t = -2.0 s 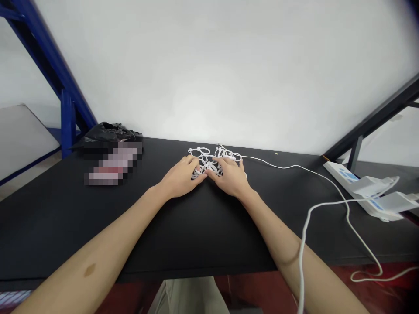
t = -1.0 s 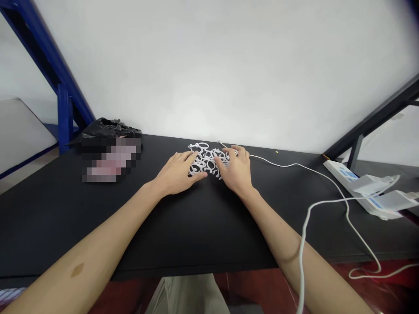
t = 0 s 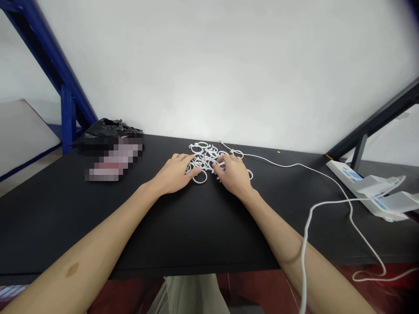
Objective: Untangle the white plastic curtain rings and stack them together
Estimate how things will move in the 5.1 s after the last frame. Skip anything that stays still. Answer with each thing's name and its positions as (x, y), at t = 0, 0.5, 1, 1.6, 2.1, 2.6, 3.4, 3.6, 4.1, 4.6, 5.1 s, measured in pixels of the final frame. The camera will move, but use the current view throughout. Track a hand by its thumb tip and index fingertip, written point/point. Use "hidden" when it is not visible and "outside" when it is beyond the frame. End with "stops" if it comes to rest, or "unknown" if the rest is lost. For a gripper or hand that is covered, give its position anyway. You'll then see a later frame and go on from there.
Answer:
white plastic curtain ring: hidden hidden hidden hidden (193, 165) (197, 160) (202, 164) (202, 165) (198, 167) (198, 160) (169, 149)
left hand: (201, 167)/(197, 156) (200, 166)/(197, 156) (198, 167)/(196, 156) (189, 156)/(193, 159) (189, 152)/(194, 154) (199, 148)/(199, 151) (202, 160)/(202, 160) (203, 160)/(202, 161) (205, 161)/(204, 162) (207, 164)/(206, 155) (179, 151)/(174, 144)
right hand: (215, 164)/(218, 163) (215, 160)/(219, 156) (217, 160)/(221, 156) (215, 159)/(217, 160) (200, 170)/(200, 171) (200, 169)/(199, 163) (206, 162)/(207, 161) (206, 163)/(206, 160) (205, 162)/(205, 160) (207, 160)/(206, 159) (199, 173)/(195, 166)

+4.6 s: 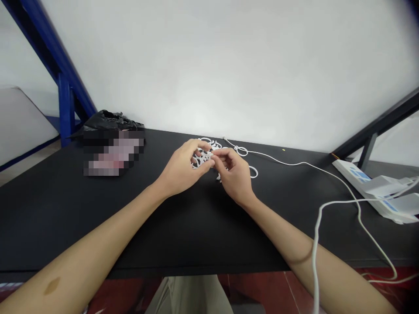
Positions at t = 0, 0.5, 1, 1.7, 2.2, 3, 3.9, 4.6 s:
white plastic curtain ring: (205, 156) (173, 145) (161, 147) stops
white plastic curtain ring: hidden hidden (201, 164) (206, 157) (204, 159) (201, 160) (204, 160) (184, 145)
left hand: (213, 161)/(212, 151) (182, 147)/(178, 139) (193, 161)/(200, 164) (198, 161)/(202, 151) (200, 167)/(211, 148) (200, 146)/(200, 157) (208, 167)/(210, 148) (188, 150)/(187, 137)
right hand: (212, 157)/(212, 156) (204, 170)/(199, 163) (205, 171)/(204, 172) (208, 162)/(207, 163) (213, 163)/(208, 163) (206, 164)/(203, 157) (213, 158)/(210, 155) (205, 167)/(202, 159)

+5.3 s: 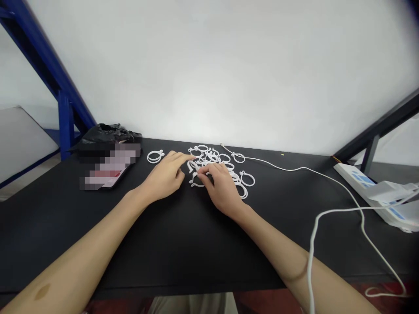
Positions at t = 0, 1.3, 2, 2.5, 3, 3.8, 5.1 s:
white plastic curtain ring: (198, 179) (197, 166) (198, 174) (191, 174) (196, 174) (164, 161) (159, 167)
left hand: (180, 171)/(197, 159) (200, 171)/(198, 159) (190, 177)/(201, 154) (193, 166)/(201, 163) (203, 179)/(206, 166) (170, 162)/(168, 151) (194, 181)/(205, 172)
right hand: (200, 174)/(198, 176) (207, 167)/(202, 160) (201, 173)/(204, 171) (200, 176)/(199, 166) (207, 169)/(201, 168) (207, 175)/(206, 174) (222, 171)/(219, 167)

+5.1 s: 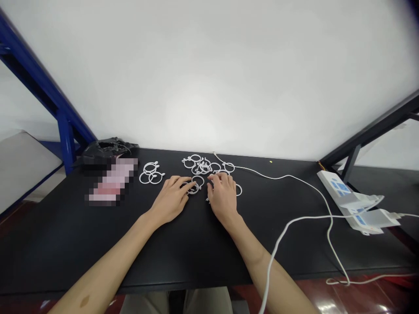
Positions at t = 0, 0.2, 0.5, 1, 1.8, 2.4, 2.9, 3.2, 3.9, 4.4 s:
white plastic curtain ring: (197, 182) (196, 183) (194, 186) (190, 182) (187, 187) (161, 174) stops
left hand: (185, 192)/(196, 183) (186, 192)/(195, 184) (187, 191)/(194, 182) (191, 190)/(194, 171) (192, 192)/(193, 178) (167, 175)/(166, 164) (183, 186)/(188, 182) (184, 186)/(188, 181) (190, 188)/(191, 177) (189, 191)/(191, 175)
right hand: (210, 182)/(209, 178) (203, 189)/(197, 181) (202, 185)/(200, 184) (193, 188)/(191, 187) (196, 187)/(192, 185) (190, 196)/(190, 189) (194, 191)/(193, 191) (194, 190)/(192, 190) (201, 181)/(201, 181) (192, 188)/(194, 188)

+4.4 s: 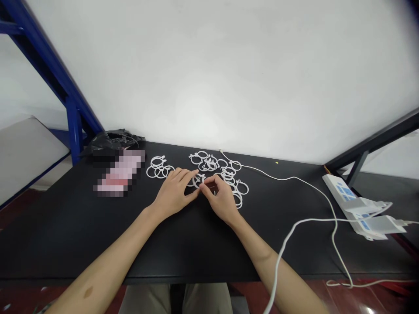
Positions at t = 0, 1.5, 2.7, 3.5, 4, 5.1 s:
pile of white curtain rings: (219, 173) (219, 173) (219, 173) (221, 174) (222, 176) (226, 177)
white plastic curtain ring: (199, 181) (187, 174) (169, 166) stops
white plastic curtain ring: (191, 181) (191, 181) (195, 184) (169, 171) (168, 173) hidden
left hand: (198, 187)/(199, 171) (191, 178)/(191, 167) (198, 191)/(199, 176) (168, 164)/(163, 153) (195, 182)/(198, 175) (192, 177)/(192, 178)
right hand: (202, 185)/(203, 184) (201, 185)/(199, 171) (204, 183)/(199, 181) (204, 178)/(205, 172) (203, 180)/(201, 177) (196, 187)/(194, 181)

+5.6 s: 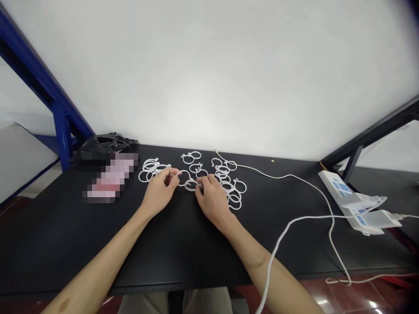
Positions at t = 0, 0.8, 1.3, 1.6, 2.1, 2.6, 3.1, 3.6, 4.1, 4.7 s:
white plastic curtain ring: (184, 178) (186, 179) (191, 178) (188, 180) (188, 180) (171, 170) (160, 168) stops
white plastic curtain ring: hidden hidden hidden hidden hidden hidden (199, 194) (198, 195) (190, 188) (187, 188)
left hand: (178, 176)/(180, 176) (182, 177)/(185, 176) (187, 181)/(190, 179) (181, 178)/(187, 181) (191, 188)/(192, 172) (176, 172)/(174, 163) (163, 163)/(158, 155) (194, 190)/(193, 186) (192, 196)/(198, 179) (194, 196)/(194, 174)
right hand: (198, 185)/(196, 182) (192, 185)/(191, 179) (198, 179)/(195, 173) (197, 181)/(191, 178) (198, 181)/(193, 178) (200, 181)/(196, 173) (198, 191)/(191, 189) (199, 188)/(196, 187) (196, 184)/(199, 188) (196, 181)/(191, 181)

